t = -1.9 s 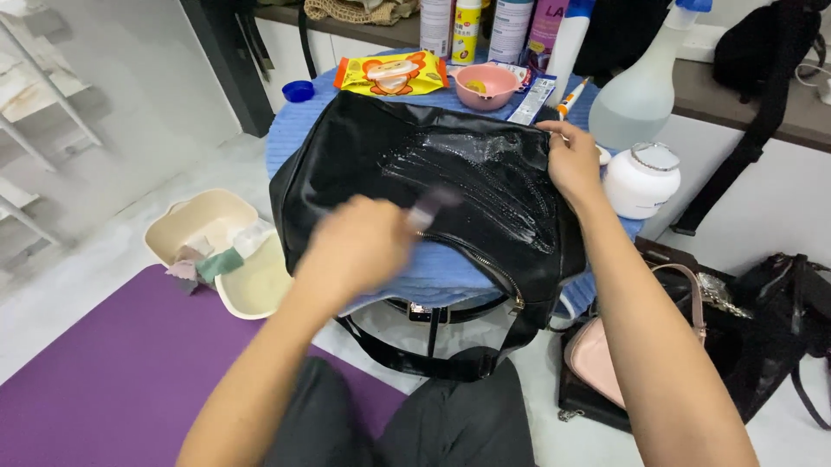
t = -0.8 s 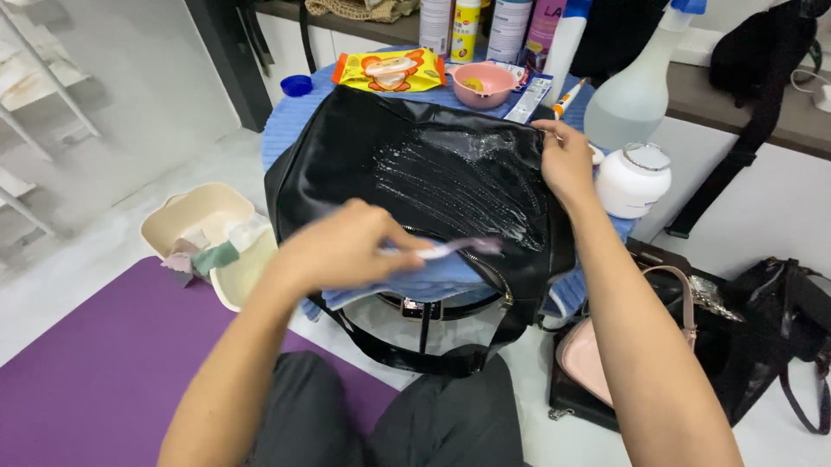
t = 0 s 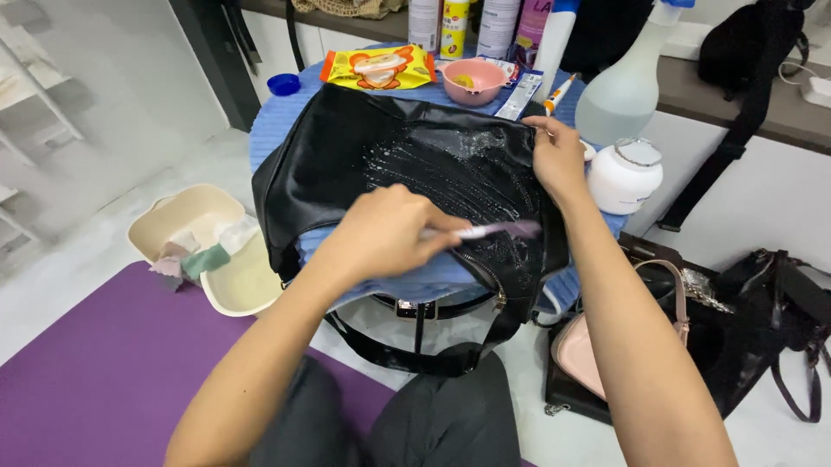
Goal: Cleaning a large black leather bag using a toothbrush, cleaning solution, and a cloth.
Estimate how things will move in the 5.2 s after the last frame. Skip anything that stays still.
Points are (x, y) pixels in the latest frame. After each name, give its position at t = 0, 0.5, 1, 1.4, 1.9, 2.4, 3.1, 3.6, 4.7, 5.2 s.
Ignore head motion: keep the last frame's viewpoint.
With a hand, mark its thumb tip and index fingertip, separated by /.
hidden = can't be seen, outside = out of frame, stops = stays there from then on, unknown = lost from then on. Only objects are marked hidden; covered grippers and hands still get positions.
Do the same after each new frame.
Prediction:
purple and white toothbrush: (475, 232) (463, 272) (433, 235) (448, 262) (302, 136) (310, 123) (355, 146) (354, 127) (303, 117) (298, 128)
left hand: (450, 251)/(456, 239) (437, 265)/(445, 253) (411, 255)/(414, 245) (419, 269)/(422, 261) (287, 152)/(295, 140) (297, 136)/(304, 135) (334, 144)/(329, 153) (344, 151)/(343, 149) (289, 141)/(293, 131) (295, 147)/(296, 147)

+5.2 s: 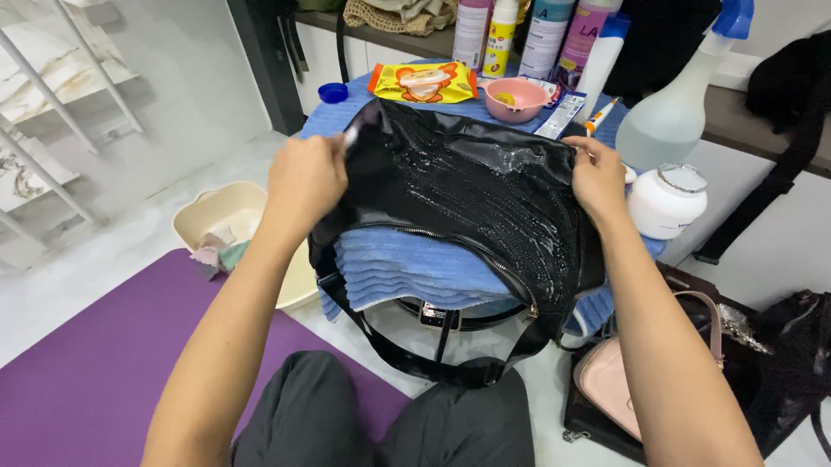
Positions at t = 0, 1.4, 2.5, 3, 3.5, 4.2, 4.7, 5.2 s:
purple and white toothbrush: (349, 136) (370, 175) (335, 160) (372, 199) (330, 163) (321, 170) (350, 203) (324, 187)
left hand: (345, 154)/(345, 154) (351, 180)/(353, 180) (336, 180)/(342, 178) (349, 203)/(359, 196) (329, 183)/(334, 175) (314, 192)/(323, 182) (321, 214)/(330, 198) (311, 208)/(313, 197)

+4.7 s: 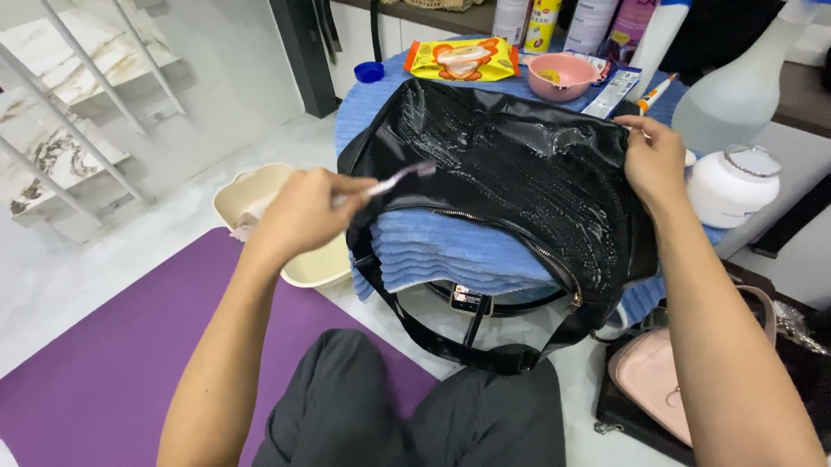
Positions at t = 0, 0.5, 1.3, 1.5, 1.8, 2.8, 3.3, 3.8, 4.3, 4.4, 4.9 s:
purple and white toothbrush: (382, 187) (355, 170) (404, 211) (371, 188) (363, 167) (389, 207) (346, 183) (350, 210) (364, 231) (337, 220) (357, 245)
left hand: (352, 198)/(362, 182) (342, 192)/(344, 180) (365, 226)/(388, 203) (348, 210)/(360, 202) (356, 193)/(360, 184) (356, 227)/(364, 227) (333, 213)/(339, 213) (331, 239)/(340, 229) (324, 262)/(339, 247) (321, 256)/(331, 235) (333, 274)/(339, 248)

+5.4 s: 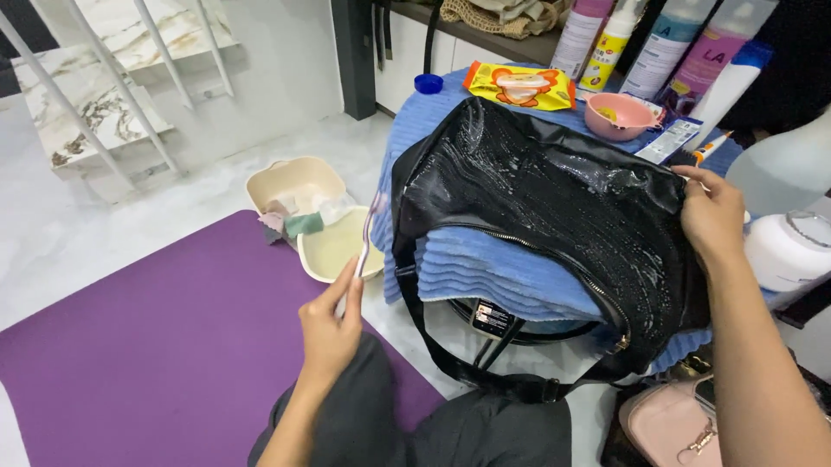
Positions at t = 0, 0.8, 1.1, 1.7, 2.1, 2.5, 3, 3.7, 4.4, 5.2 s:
purple and white toothbrush: (361, 259) (371, 276) (391, 276) (416, 263) (445, 263) (399, 268) (373, 241) (565, 271) (548, 192) (586, 174)
left hand: (360, 288)/(357, 263) (376, 305)/(369, 280) (390, 301)/(386, 279) (414, 294)/(407, 267) (434, 302)/(428, 267) (395, 297)/(389, 273) (374, 272)/(369, 248) (541, 280)/(537, 277) (526, 206)/(518, 213) (596, 211)/(591, 220)

